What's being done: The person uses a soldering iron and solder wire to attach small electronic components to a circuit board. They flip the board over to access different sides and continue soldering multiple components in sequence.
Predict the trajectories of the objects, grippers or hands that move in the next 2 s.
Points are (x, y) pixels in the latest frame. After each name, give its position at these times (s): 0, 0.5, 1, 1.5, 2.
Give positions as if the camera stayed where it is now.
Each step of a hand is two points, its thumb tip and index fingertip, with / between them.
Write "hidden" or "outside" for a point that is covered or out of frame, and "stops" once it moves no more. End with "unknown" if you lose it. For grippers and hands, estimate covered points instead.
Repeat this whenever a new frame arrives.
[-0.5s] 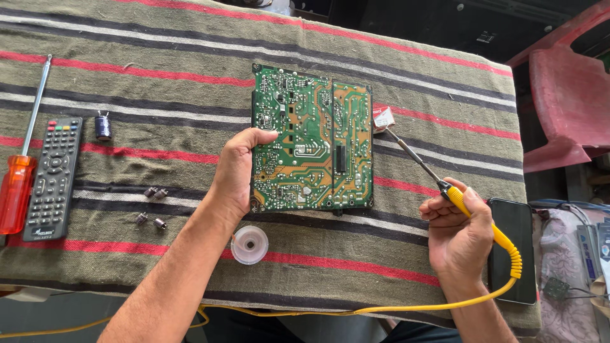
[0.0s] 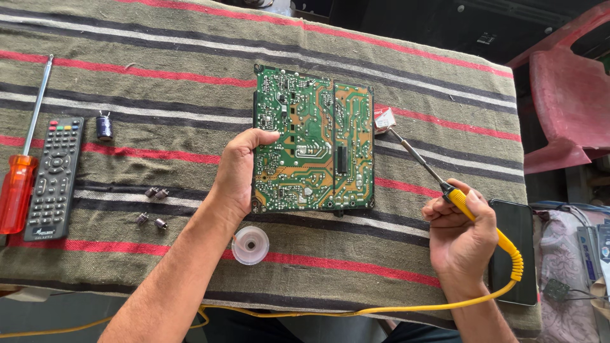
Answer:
yellow soldering iron: (452, 193) (449, 202) (427, 186) (405, 181) (402, 180)
left hand: (270, 133)/(286, 134) (276, 135)/(287, 133) (282, 134)/(295, 134) stops
right hand: (476, 198)/(453, 183) (477, 206)/(451, 195) (447, 194)/(430, 182) (420, 187)/(415, 179) (417, 186)/(413, 177)

